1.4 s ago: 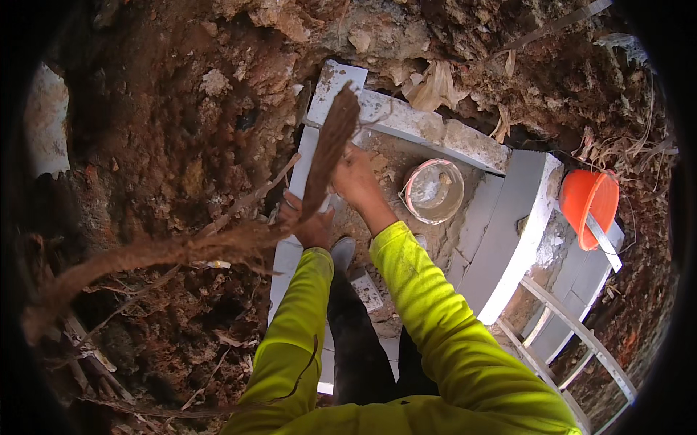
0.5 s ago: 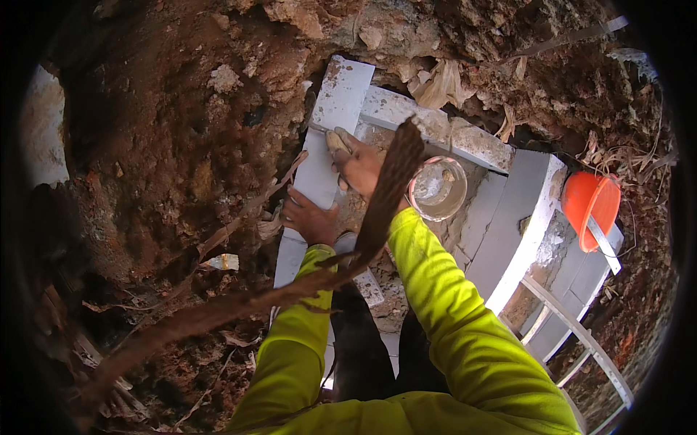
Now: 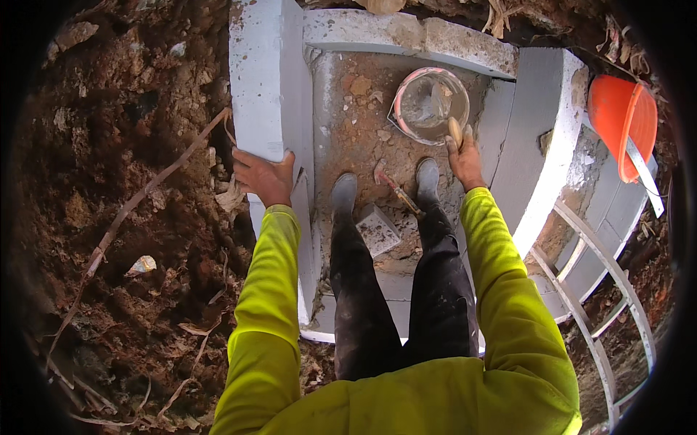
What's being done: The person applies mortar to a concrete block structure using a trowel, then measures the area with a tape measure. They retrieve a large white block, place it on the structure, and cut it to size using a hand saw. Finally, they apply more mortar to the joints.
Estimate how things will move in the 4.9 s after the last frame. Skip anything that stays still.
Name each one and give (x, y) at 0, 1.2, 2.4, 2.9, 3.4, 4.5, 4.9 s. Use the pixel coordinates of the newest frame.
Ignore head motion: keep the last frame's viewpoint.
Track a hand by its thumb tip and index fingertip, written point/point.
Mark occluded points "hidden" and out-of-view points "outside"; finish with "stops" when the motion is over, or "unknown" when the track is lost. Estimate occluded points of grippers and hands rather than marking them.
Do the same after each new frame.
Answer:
wooden-handled trowel: (448, 114) (440, 112) (440, 112) (440, 112) (440, 112) (320, 208) (326, 238)
red-handled claw hammer: (396, 189) (314, 61) (395, 139) (396, 192) stops
left hand: (288, 155)/(232, 152) (278, 98)/(247, 67) (280, 91)/(247, 64) (278, 186)/(248, 167) (274, 200)/(240, 184) (282, 192)/(245, 176) (285, 185)/(248, 169)
right hand: (451, 142)/(462, 130) (317, 65)/(316, 68) (396, 152)/(394, 151) (423, 177)/(433, 162) (439, 133)/(451, 124) (340, 213)/(339, 214) (342, 245)/(342, 244)

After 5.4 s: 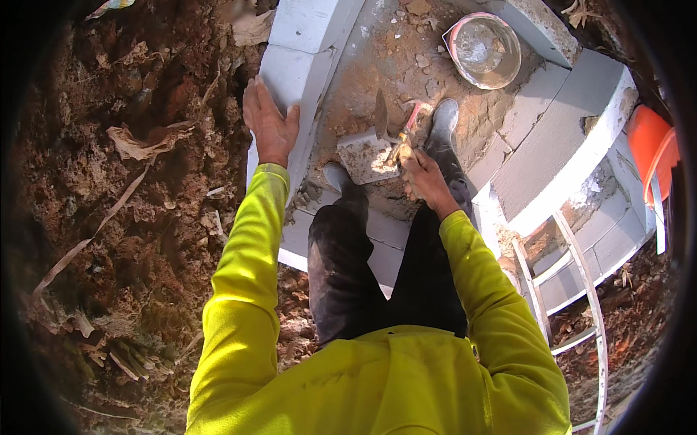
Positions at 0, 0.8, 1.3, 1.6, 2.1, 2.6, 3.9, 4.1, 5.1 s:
wooden-handled trowel: (388, 133) (466, 163) (563, 187) (581, 163) (580, 154) (565, 167) (539, 107) (543, 106) (479, 59)
left hand: (294, 107)/(257, 79) (292, 177)/(264, 157) (318, 257)/(298, 246) (337, 261)/(320, 253) (337, 269)/(326, 261) (310, 266)/(295, 254) (495, 52)/(493, 43) (493, 51)/(491, 40) (283, 89)/(249, 76)
right hand: (403, 160)/(399, 156) (478, 195)/(480, 188) (564, 226)/(570, 216) (583, 208)/(589, 205) (582, 204)/(588, 203) (569, 204)/(576, 187) (509, 150)/(505, 157) (512, 148)/(508, 155) (478, 88)/(479, 84)

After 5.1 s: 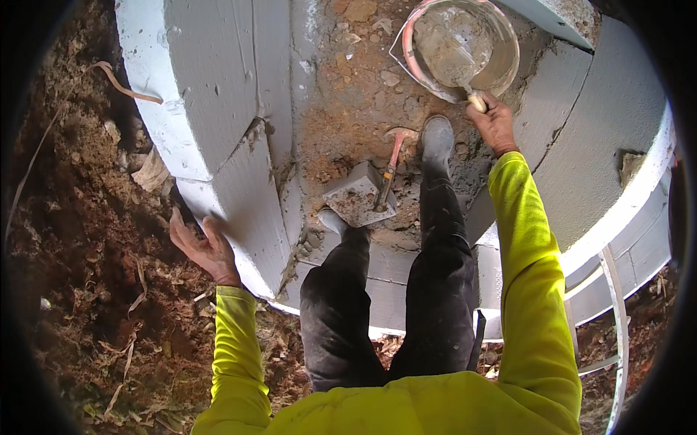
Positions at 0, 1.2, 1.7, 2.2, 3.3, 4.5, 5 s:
wooden-handled trowel: (455, 67) (275, 155) (246, 227) (252, 236) (253, 217) (451, 78) (342, 185)
left hand: (208, 215)/(177, 208) (218, 204)/(185, 185) (218, 202)/(185, 183) (226, 198)/(187, 182) (233, 199)/(195, 183) (220, 208)/(188, 189) (231, 202)/(193, 191)
right hand: (465, 105)/(467, 97) (298, 186)/(301, 163) (277, 267)/(279, 233) (294, 263)/(282, 231) (315, 254)/(268, 214) (475, 89)/(483, 77) (407, 230)/(400, 197)

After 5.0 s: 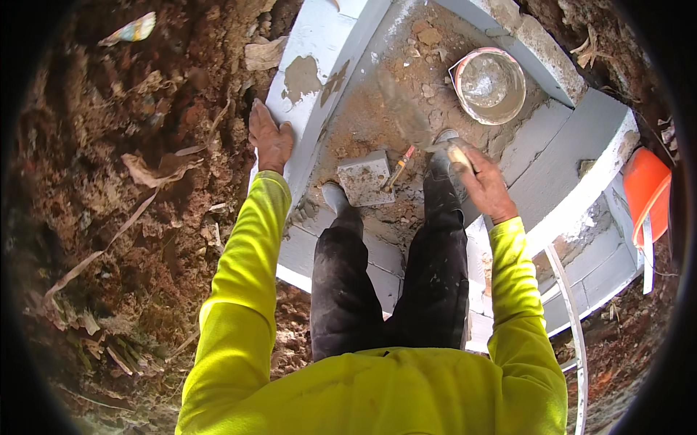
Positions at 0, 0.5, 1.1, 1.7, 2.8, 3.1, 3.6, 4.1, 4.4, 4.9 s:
wooden-handled trowel: (419, 127) (325, 98) (335, 122) (331, 121) (431, 115) (480, 94) (423, 121) (318, 159) (324, 155) (327, 140)
left hand: (287, 126)/(255, 103) (328, 265)/(303, 246) (323, 261)/(299, 243) (287, 148)/(257, 121) (271, 156)/(246, 131) (268, 157)/(245, 130) (267, 155)/(244, 129) stops
right hand: (456, 166)/(454, 146) (380, 141)/(351, 112) (359, 181)/(354, 145) (337, 153)/(340, 141) (428, 152)/(438, 139) (491, 111)/(495, 107) (435, 156)/(440, 142) (328, 189)/(331, 176) (335, 184)/(337, 173) (345, 170)/(349, 151)

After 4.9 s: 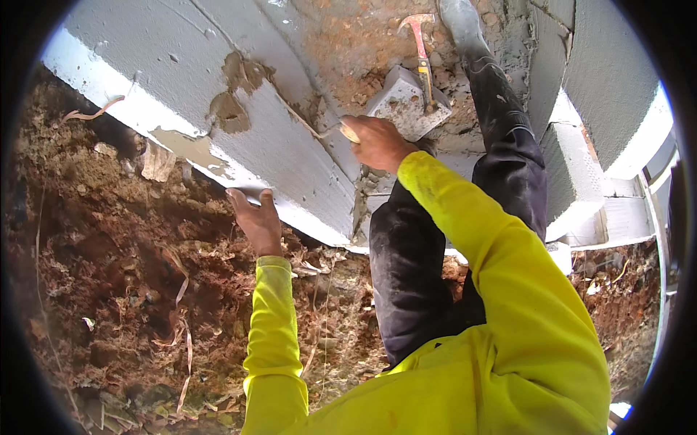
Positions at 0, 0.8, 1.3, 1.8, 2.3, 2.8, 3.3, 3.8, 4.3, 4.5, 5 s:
wooden-handled trowel: (310, 126) (345, 165) (363, 114) outside (413, 50) (345, 177) (352, 176) (364, 195) (361, 196) (353, 182) (331, 139)
right hand: (355, 138)/(343, 115) (387, 174)/(376, 161) (407, 146)/(404, 122) outside (462, 76)/(453, 56) (372, 202)/(371, 188) (381, 188)/(379, 174) (392, 208)/(391, 194) (382, 204)/(384, 201) (375, 187)/(373, 181) (365, 164)/(364, 152)

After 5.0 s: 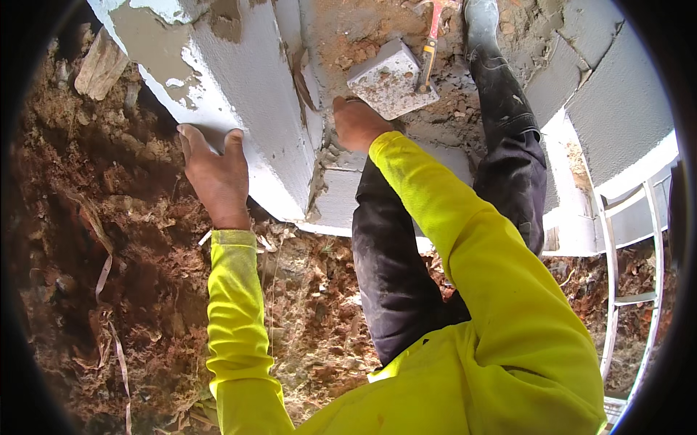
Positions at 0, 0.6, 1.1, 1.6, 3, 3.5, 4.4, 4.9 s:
wooden-handled trowel: (309, 96) (322, 169) outside outside (323, 165) (320, 190) (342, 56) (264, 8)
left hand: (235, 131)/(183, 127) (235, 127)/(184, 121) (238, 134)/(188, 126) (239, 139)/(192, 130) (232, 130)/(182, 126) (236, 130)/(183, 126) (246, 121)/(192, 116) (250, 123)/(198, 117)
right hand: (343, 130)/(343, 117) (351, 188)/(349, 178) outside (544, 11)/outside (342, 185)/(344, 173) (344, 207)/(345, 204) (344, 49)/(347, 27) (321, 51)/(327, 15)

